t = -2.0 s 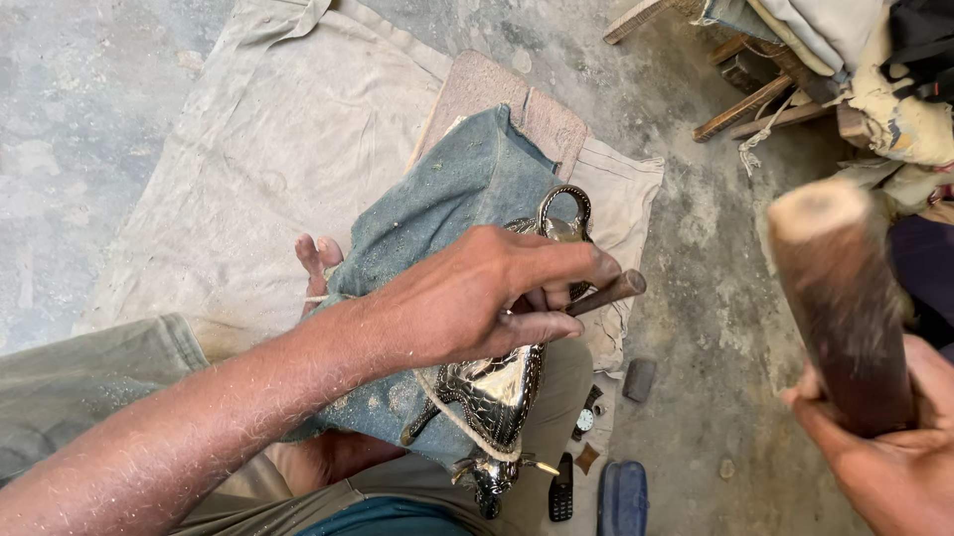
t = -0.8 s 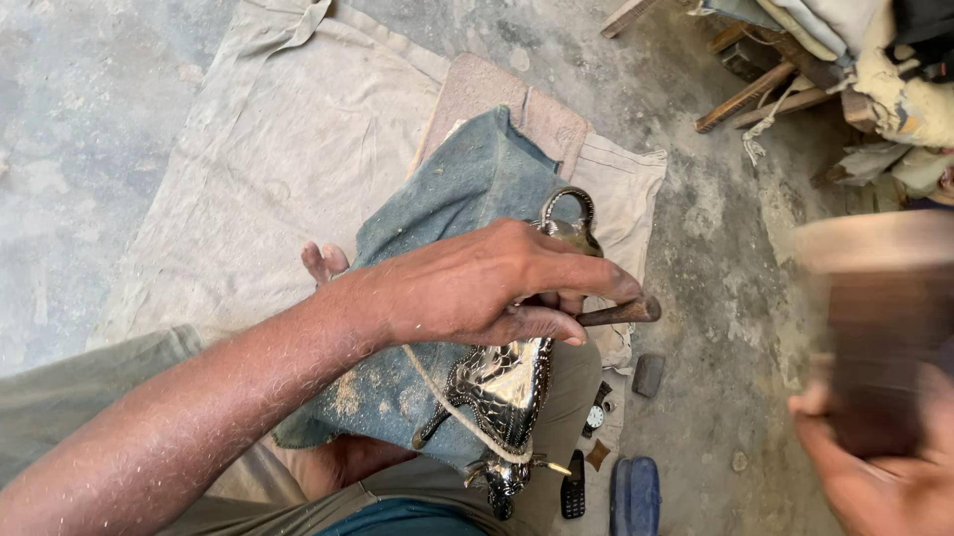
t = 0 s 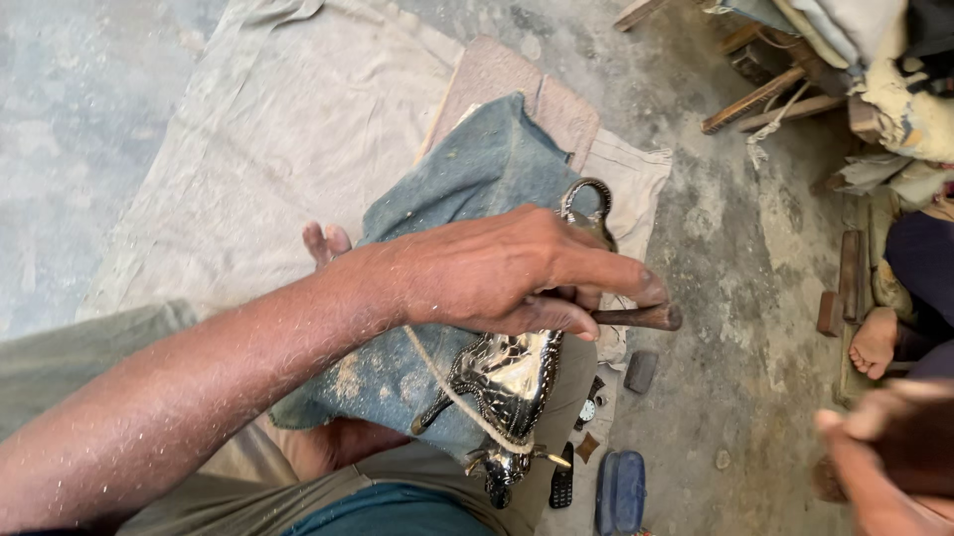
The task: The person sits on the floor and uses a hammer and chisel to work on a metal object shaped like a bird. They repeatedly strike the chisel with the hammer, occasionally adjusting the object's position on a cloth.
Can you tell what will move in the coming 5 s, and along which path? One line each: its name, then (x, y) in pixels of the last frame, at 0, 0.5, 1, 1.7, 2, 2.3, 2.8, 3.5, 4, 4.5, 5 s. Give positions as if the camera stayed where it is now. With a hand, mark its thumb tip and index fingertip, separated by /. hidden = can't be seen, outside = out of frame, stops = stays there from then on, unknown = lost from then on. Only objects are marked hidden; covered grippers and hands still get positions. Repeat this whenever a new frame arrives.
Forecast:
dark wooden mallet stick: (912, 447) (851, 382) (924, 448) (886, 355) (761, 354) (751, 331) (865, 368) (883, 404) (753, 369) (869, 469) (756, 389)
metal chisel: (632, 317) (630, 321) (634, 323) (630, 272) (613, 283) (613, 274) (618, 287) (624, 299) (629, 306) stops
left hand: (598, 343)/(658, 293) (603, 346)/(666, 298) (608, 345)/(673, 298) (599, 306)/(633, 258) (588, 307)/(624, 261) (583, 304)/(626, 250) (592, 311)/(643, 262) (589, 326)/(646, 279) (600, 332)/(658, 293) (605, 327)/(656, 290) (601, 334)/(660, 298)
right hand: (811, 413)/(825, 380) (814, 419)/(831, 382) (815, 424)/(837, 386) (786, 418)/(813, 376) (779, 416)/(805, 371) (765, 396)/(787, 350) (778, 404)/(788, 365) (776, 410)/(807, 381) (774, 417)/(811, 397) (782, 415)/(821, 386) (780, 423)/(816, 397)

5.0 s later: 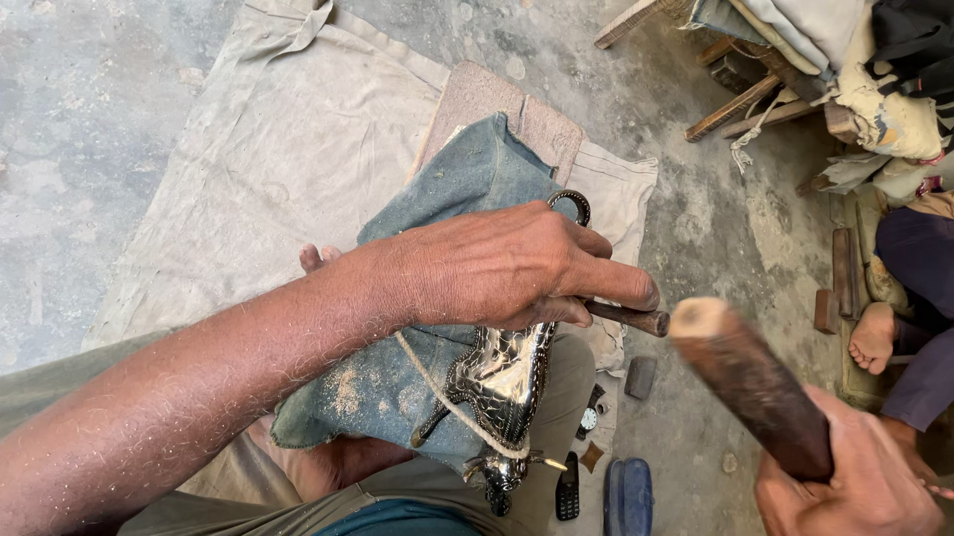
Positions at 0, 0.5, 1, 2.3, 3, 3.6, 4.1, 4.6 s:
dark wooden mallet stick: (756, 390) (844, 403) (861, 474) (822, 446) (757, 345) (845, 347) (864, 194) outside
metal chisel: (623, 316) (628, 317) (632, 315) (618, 282) (611, 263) (518, 232) stops
left hand: (595, 341)/(650, 303) (581, 333)/(631, 297) (602, 330)/(674, 295) (591, 308)/(645, 256) (575, 299)/(614, 234) (538, 271)/(512, 244) (542, 271)/(520, 221) (543, 263)/(520, 216)
right hand: (782, 423)/(815, 395) (780, 425)/(809, 397) (781, 430)/(809, 404) (722, 453)/(724, 436) (699, 396)/(723, 359) (760, 363)/(793, 328) (825, 79)/(847, 75) outside

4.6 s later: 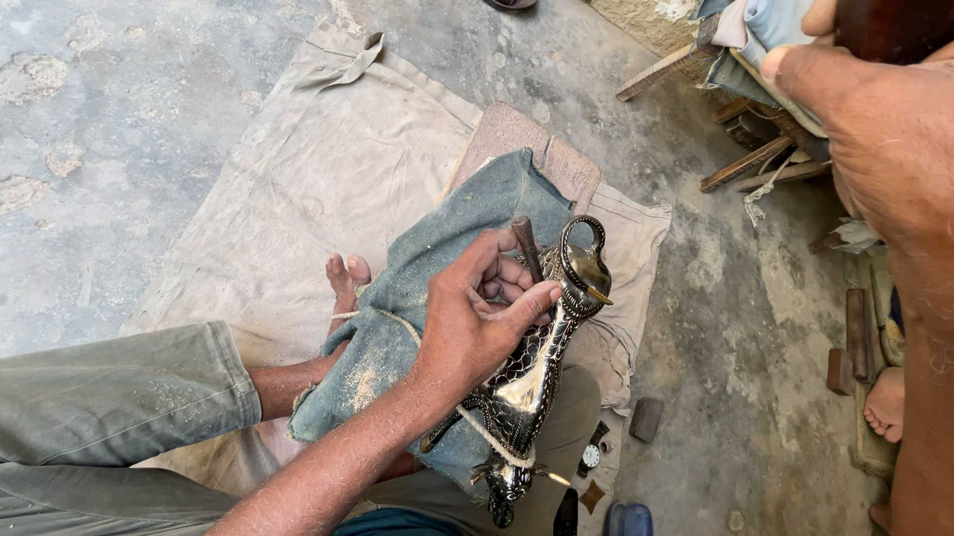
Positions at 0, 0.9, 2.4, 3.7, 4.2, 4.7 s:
dark wooden mallet stick: (891, 27) (763, 139) (812, 413) (732, 333) (696, 317) (741, 353)
metal chisel: (529, 255) (496, 247) (594, 296) (596, 296) (588, 305) (595, 304)
left hand: (555, 289)/(536, 244) (527, 280)/(509, 265) (571, 343)/(602, 274) (567, 334)/(606, 273) (568, 342)/(593, 291) (559, 330)/(581, 282)
right hand: (789, 60)/(803, 41) (693, 233)/(725, 213) (736, 414)/(766, 382) (744, 405)/(762, 369) (707, 389)/(718, 365) unknown

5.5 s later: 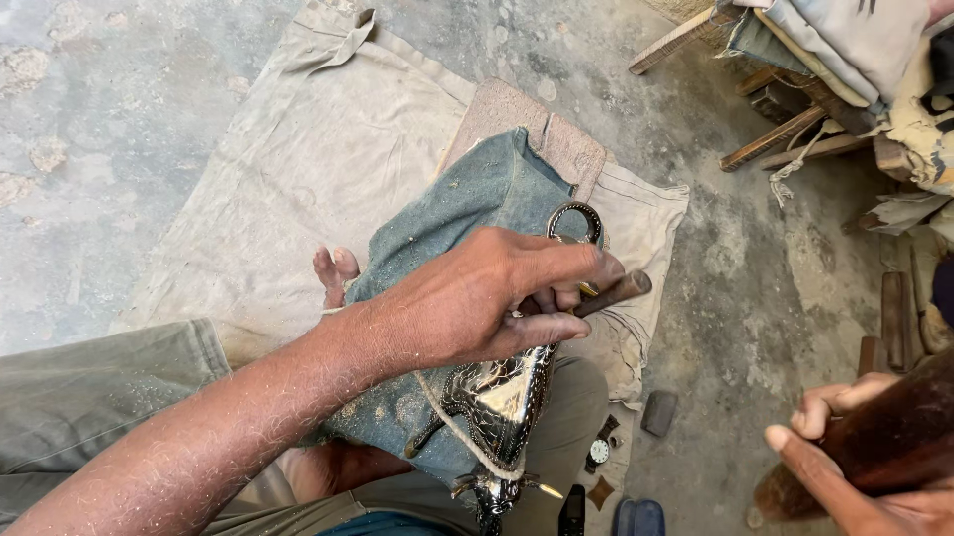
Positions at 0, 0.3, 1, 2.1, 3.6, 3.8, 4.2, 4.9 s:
dark wooden mallet stick: (879, 439) (815, 349) (940, 358) outside outside (859, 428) (876, 438) outside
metal chisel: (611, 295) (622, 306) (635, 315) (652, 331) (653, 338) (653, 340) (653, 344) (659, 348)
left hand: (579, 337)/(611, 273) (592, 343)/(629, 277) (605, 355)/(660, 295) (616, 363)/(667, 311) (620, 372)/(680, 320) (615, 370)/(672, 321) (619, 373)/(682, 325) (624, 372)/(685, 331)
right hand: (784, 441)/(820, 396) (832, 434)/(850, 394) (830, 431)/(853, 385) (857, 485)/(896, 433) outside (944, 461)/(873, 501) (946, 491)/(942, 450) (926, 493)/outside

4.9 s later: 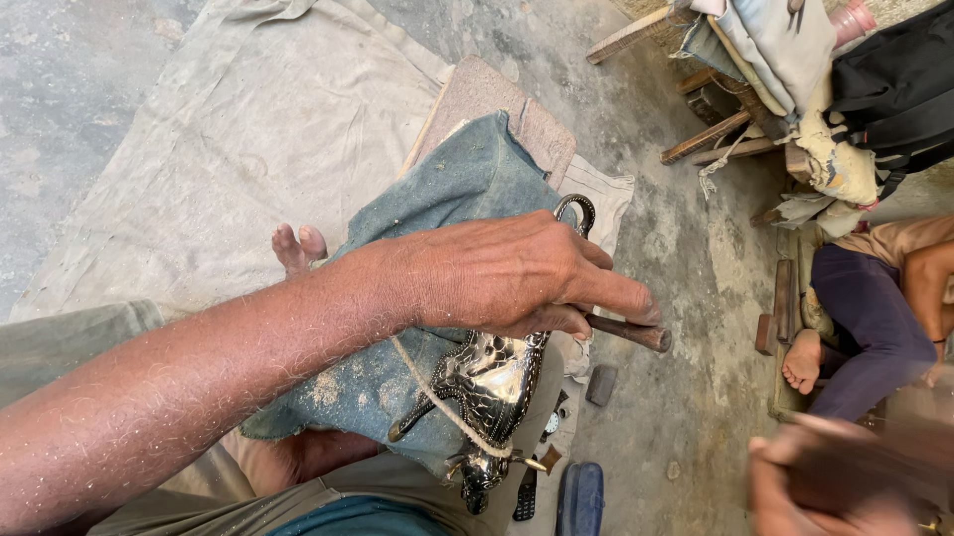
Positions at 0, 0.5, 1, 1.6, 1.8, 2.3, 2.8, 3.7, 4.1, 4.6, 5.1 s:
dark wooden mallet stick: (865, 469) (827, 422) (799, 373) (706, 322) (817, 325) (796, 146) (833, 7) (466, 476) stops
metal chisel: (626, 331) (601, 276) (578, 265) (575, 277) (531, 225) (482, 238) (503, 236) hidden hidden hidden hidden
engraved brass bull figurine: (507, 357) (507, 357) (507, 357) (507, 357) (507, 357) (507, 357) (507, 357) (471, 320) (476, 310) (434, 295) (348, 329)
loop of pale rope: (446, 408) (446, 408) (446, 408) (446, 408) (446, 408) (446, 408) (446, 408) (446, 408) (467, 419) (428, 416) (373, 445)
left hand: (596, 353)/(647, 314) (574, 313)/(597, 262) (551, 301)/(580, 244) (544, 311)/(585, 253) (531, 273)/(538, 194) (514, 267)/(486, 254) (533, 264)/(510, 245) (383, 391)/(383, 304) (390, 359)/(384, 318) (323, 364)/(340, 312) (256, 399)/(263, 357)
right hand: (810, 441)/(836, 421) (747, 411)/(779, 391) (717, 362)/(753, 325) (699, 387)/(707, 344) (729, 361)/(760, 321) (783, 249)/(789, 235) (765, 37)/(768, 47) (472, 465)/(484, 428) (430, 382)/(472, 292) (375, 376)/(395, 305) (386, 430)/(394, 384)

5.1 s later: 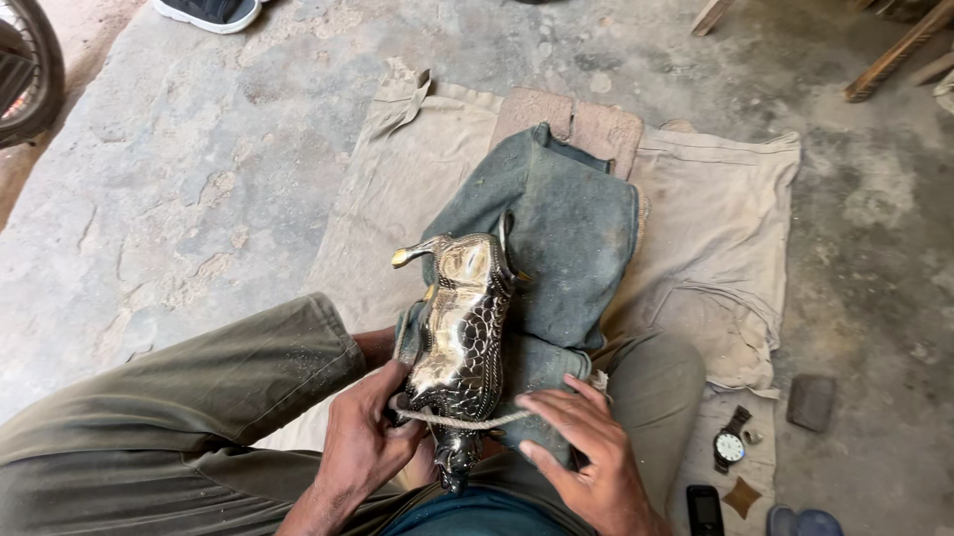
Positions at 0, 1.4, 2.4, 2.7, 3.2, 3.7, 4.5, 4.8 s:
engraved brass bull figurine: (462, 339) (467, 372) (477, 353) (477, 353) (501, 337) (491, 288) (517, 317) (519, 320)
blue-green cloth: (534, 283) (534, 283) (557, 267) (538, 244) stops
loop of pale rope: (459, 423) (490, 421) (490, 421) (490, 421) (502, 389) (495, 343) (515, 397) (515, 397)
left hand: (418, 408)/(420, 374) (375, 491)/(397, 421) (518, 139)/(512, 139) (407, 383)/(429, 312) (425, 383)/(451, 320) (407, 322)/(447, 285) (441, 377)/(453, 315) (436, 395)/(454, 327)
right hand: (527, 444)/(528, 398) (636, 303)/(688, 264) (664, 186)/(717, 163) (571, 361)/(577, 331) (603, 255)/(593, 265) (583, 282)/(589, 254) (634, 168)/(662, 124) (589, 125)/(629, 83)

